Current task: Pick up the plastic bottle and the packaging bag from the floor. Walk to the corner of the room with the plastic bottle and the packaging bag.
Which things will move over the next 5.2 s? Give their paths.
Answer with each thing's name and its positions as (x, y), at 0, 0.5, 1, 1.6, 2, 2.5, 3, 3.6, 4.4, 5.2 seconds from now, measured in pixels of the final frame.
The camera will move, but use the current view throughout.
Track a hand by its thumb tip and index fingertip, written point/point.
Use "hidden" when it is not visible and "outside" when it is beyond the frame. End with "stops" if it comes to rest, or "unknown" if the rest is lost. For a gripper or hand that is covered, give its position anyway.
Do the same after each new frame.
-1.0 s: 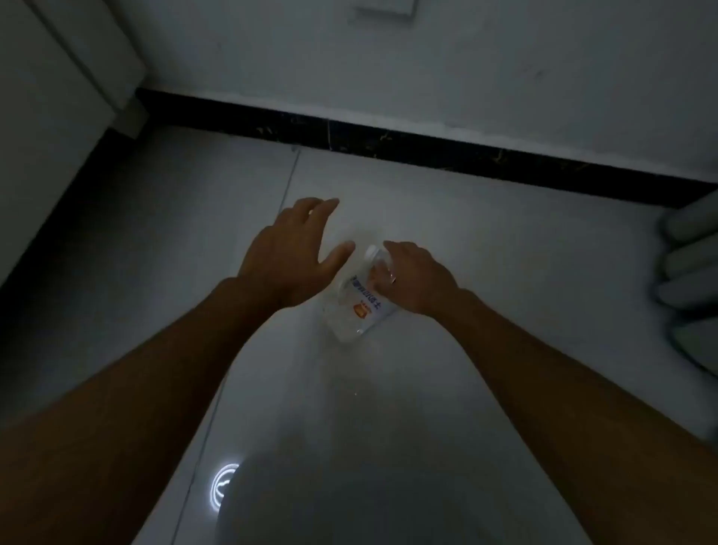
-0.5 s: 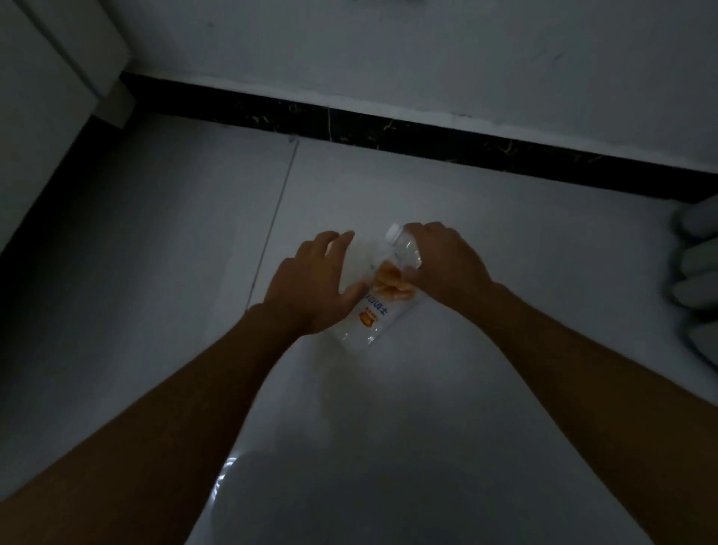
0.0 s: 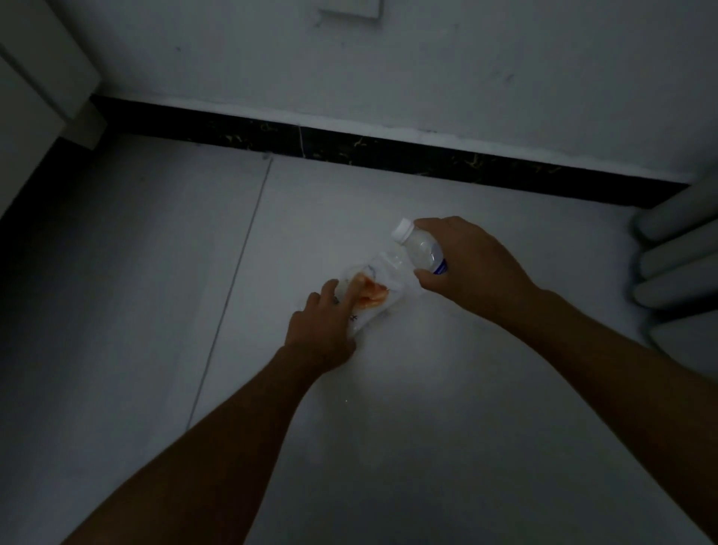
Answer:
clear plastic bottle with blue label: (432, 256) (482, 174) hidden hidden hidden hidden hidden hidden hidden hidden
clear packaging bag with orange print: (366, 297) (378, 197) hidden hidden hidden hidden hidden hidden hidden hidden
left hand: (359, 341)/(359, 274) (372, 247)/(359, 186) unknown
right hand: (415, 274)/(418, 222) (455, 198)/(466, 124) unknown

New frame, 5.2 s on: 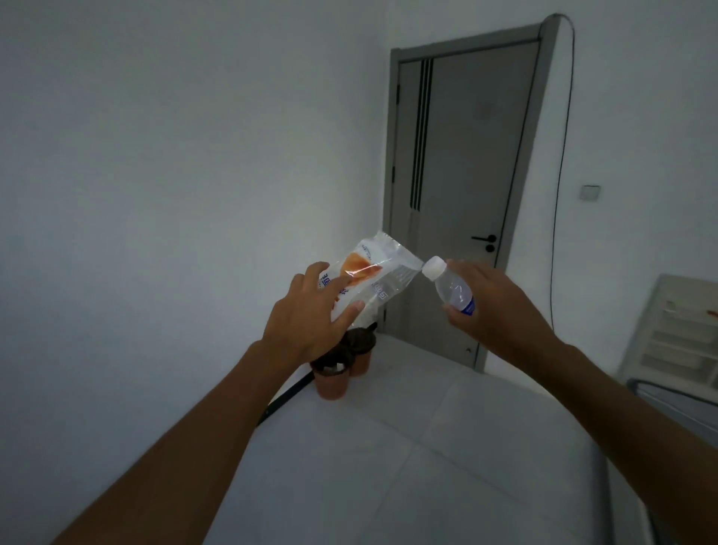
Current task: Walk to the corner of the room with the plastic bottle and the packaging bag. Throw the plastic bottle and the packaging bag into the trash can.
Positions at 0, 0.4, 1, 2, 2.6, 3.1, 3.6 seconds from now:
clear plastic bottle with blue label: (459, 296) (416, 242) (408, 202) (370, 185) (354, 187) (348, 207) (347, 249)
clear packaging bag with orange print: (368, 276) (364, 235) (373, 200) (348, 182) (331, 188) (327, 211) (325, 262)
left hand: (359, 301)/(347, 271) (361, 249)/(352, 235) (371, 210)/(364, 202) (350, 189)/(343, 183) (335, 194)/(326, 189) (330, 219)/(320, 210) (329, 270)/(319, 263)
right hand: (444, 311)/(451, 270) (407, 251)/(411, 227) (405, 206)/(405, 193) (368, 189)/(366, 180) (353, 191)/(349, 181) (347, 210)/(343, 201) (346, 252)/(341, 242)

